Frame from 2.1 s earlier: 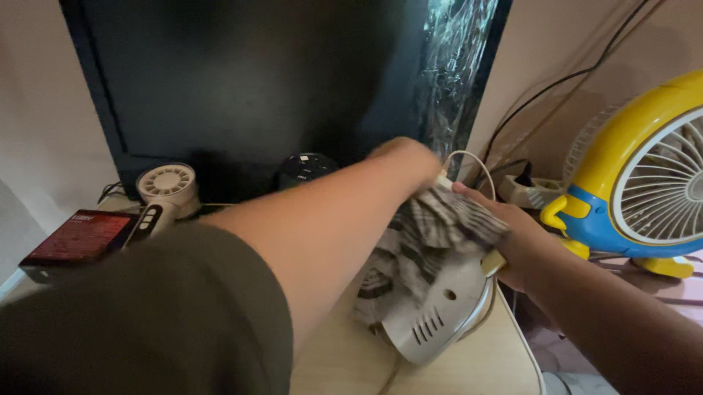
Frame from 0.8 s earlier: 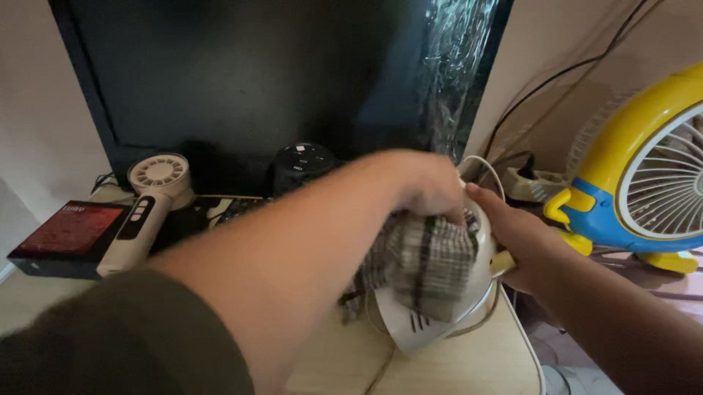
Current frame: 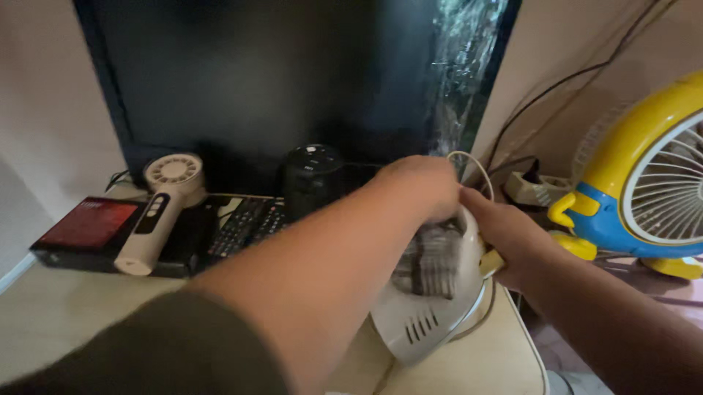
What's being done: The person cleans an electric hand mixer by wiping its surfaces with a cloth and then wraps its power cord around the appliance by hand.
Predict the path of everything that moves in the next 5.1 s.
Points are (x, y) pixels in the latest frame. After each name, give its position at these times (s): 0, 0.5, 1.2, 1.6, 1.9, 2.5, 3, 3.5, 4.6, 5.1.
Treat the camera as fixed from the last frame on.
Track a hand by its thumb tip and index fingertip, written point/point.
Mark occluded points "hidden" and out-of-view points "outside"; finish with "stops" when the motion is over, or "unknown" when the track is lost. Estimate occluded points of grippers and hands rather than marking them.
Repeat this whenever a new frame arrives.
white electric hand mixer: (439, 287) (435, 276) (456, 278) (447, 276) (445, 277) (455, 234) (466, 236) (461, 220) (464, 218) (484, 211)
grey checked cloth: (428, 258) (422, 236) (415, 276) (410, 263) (416, 259) (429, 275) (440, 287) (439, 284) (428, 276) (457, 254)
left hand: (447, 201)/(438, 192) (447, 197)/(435, 180) (450, 252)/(443, 233) (447, 246)/(439, 227) (441, 211)/(432, 198) (434, 216)/(417, 186) (455, 226)/(445, 193) (412, 216)/(385, 199) (393, 193)/(383, 219) (417, 182)/(397, 196)
right hand: (451, 189)/(426, 203) (458, 190)/(441, 213) (460, 198)/(442, 221) (457, 197)/(438, 208) (448, 195)/(438, 226) (465, 193)/(467, 200) (480, 197)/(479, 197) (496, 193)/(506, 187) (495, 202)/(493, 203) (508, 218)/(497, 213)

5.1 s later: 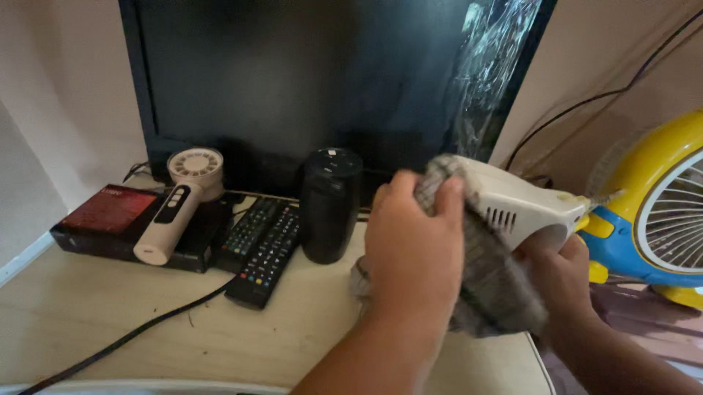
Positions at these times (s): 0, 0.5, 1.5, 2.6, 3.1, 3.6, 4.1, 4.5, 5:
white electric hand mixer: (503, 225) (501, 232) (488, 238) (519, 232) (486, 236) stops
grey checked cloth: (481, 263) (471, 285) (424, 301) (487, 263) (438, 326) (403, 338) (408, 336) (413, 330) (424, 326)
left hand: (447, 190)/(423, 202) (447, 209)/(423, 213) (416, 230)/(394, 233) (469, 185)/(446, 196) (436, 280)/(407, 264) (390, 264)/(371, 252) (384, 274)/(364, 270) (395, 257)/(384, 257) (409, 251)/(389, 242)
right hand: (527, 234)/(516, 228) (528, 240)/(517, 224) (525, 225)/(512, 211) (522, 237)/(518, 212) (533, 236)/(525, 213) (522, 237)/(513, 219) (521, 238)/(515, 217) (522, 235)/(516, 215) (522, 239)/(519, 222)

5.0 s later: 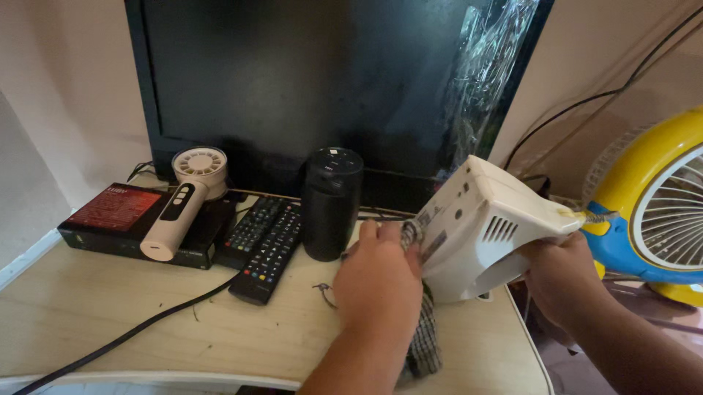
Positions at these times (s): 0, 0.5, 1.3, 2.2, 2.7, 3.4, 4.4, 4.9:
white electric hand mixer: (479, 230) (477, 231) (482, 238) (482, 238) (484, 237) (484, 237) (504, 230) (493, 234)
grey checked cloth: (422, 320) (412, 311) (395, 333) (404, 320) (423, 327) (434, 314) (505, 309) (473, 306)
left hand: (407, 248)/(388, 239) (397, 242)/(383, 225) (376, 254)/(375, 249) (380, 243)/(381, 234) (409, 249)/(406, 227) (410, 270)/(394, 246) (464, 229)/(451, 203) (439, 229)/(433, 202)
right hand: (517, 236)/(515, 220) (515, 239)/(513, 220) (518, 231)/(508, 210) (514, 232)/(499, 221) (520, 233)/(511, 211) (519, 237)/(506, 218) (521, 261)/(503, 238) (521, 259)/(508, 233)

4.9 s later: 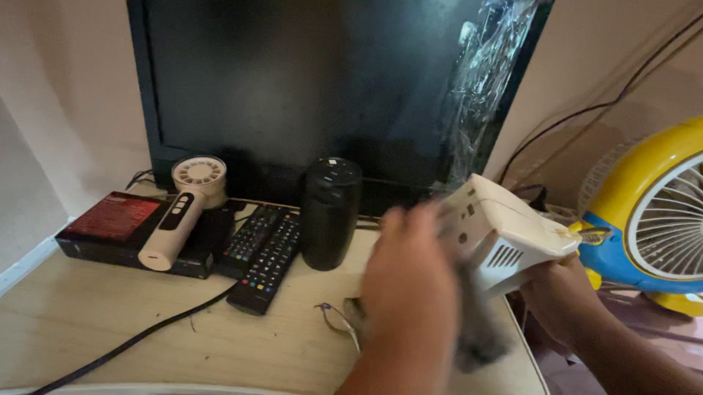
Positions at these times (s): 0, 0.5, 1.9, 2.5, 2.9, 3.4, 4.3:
white electric hand mixer: (492, 241) (489, 242) (484, 248) (501, 242) (499, 240) (496, 230) (471, 245)
grey checked cloth: (472, 313) (456, 309) (430, 317) (484, 306) (488, 321) (498, 327) (399, 350)
left hand: (439, 237)/(433, 210) (429, 243)/(418, 218) (409, 234)/(402, 205) (450, 217)/(444, 195) (452, 238)/(443, 213) (475, 278)/(467, 239) (375, 288)/(362, 272)
right hand: (520, 266)/(507, 240) (527, 255)/(511, 232) (513, 245)/(500, 232) (514, 244)/(503, 227) (520, 250)/(506, 229) stops

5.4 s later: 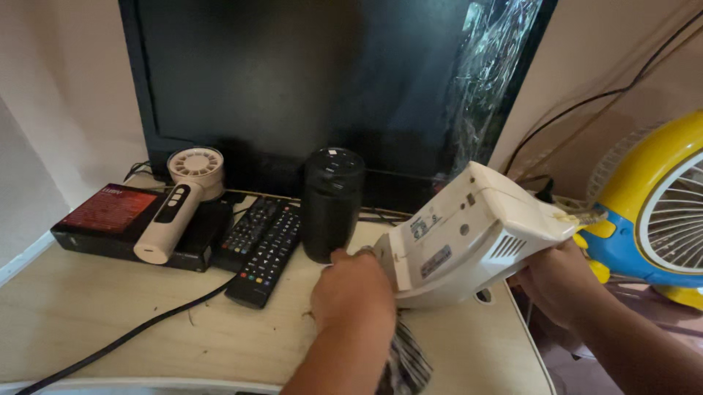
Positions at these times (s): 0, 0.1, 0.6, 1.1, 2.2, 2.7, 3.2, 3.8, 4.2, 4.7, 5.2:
white electric hand mixer: (475, 239) (478, 235) (479, 236) (473, 234) (516, 230) (516, 225) (523, 231) (493, 214) (508, 233) (415, 207) (460, 232)
grey checked cloth: (404, 351) (418, 352) (418, 334) (410, 349) (498, 285) (503, 271) (512, 300) (476, 254) (347, 277) (364, 289) (427, 146)
left hand: (370, 275)/(367, 268) (382, 277)/(380, 267) (387, 276)/(387, 249) (373, 273)/(368, 262) (480, 211)/(470, 188) (484, 203)/(468, 166) (483, 235)/(469, 204) (452, 180)/(446, 153) (486, 173)/(467, 152) (532, 235)/(513, 215) (445, 171)/(436, 144)
right hand: (521, 237)/(509, 219) (512, 258)/(504, 237) (516, 236)/(507, 218) (517, 239)/(506, 218) (513, 238)/(501, 215) (505, 232)/(494, 213) (510, 232)/(498, 222) (499, 229)/(483, 226) (497, 259)/(491, 225) (478, 250)/(485, 237) (468, 226)/(483, 224)

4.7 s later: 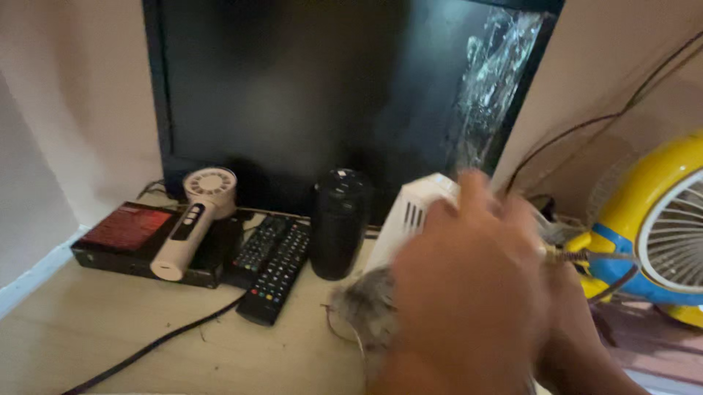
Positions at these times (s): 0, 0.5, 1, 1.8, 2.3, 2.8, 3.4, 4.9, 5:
white electric hand mixer: (420, 225) (464, 251) (479, 251) (453, 254) (499, 276) (527, 225) (456, 262) (530, 213) (516, 222)
grey checked cloth: (371, 307) (433, 170) (332, 288) (307, 270) (349, 256) (478, 297) (444, 216) (496, 273) (482, 271)
left hand: (535, 256)/(516, 237) (450, 193)/(441, 167) (447, 204)/(439, 193) (413, 175)/(408, 168) (484, 200)/(478, 190) (527, 194)/(511, 185) (471, 157)/(461, 153) (503, 173)/(503, 169) (481, 156)/(482, 157)
right hand: (482, 268)/(489, 255) (472, 245)/(487, 242) (470, 246)/(483, 252) (467, 254)/(481, 255) (486, 256)/(495, 260) (481, 240)/(494, 256) (488, 244)/(489, 240) (485, 244)/(487, 244) (498, 249)/(482, 236)

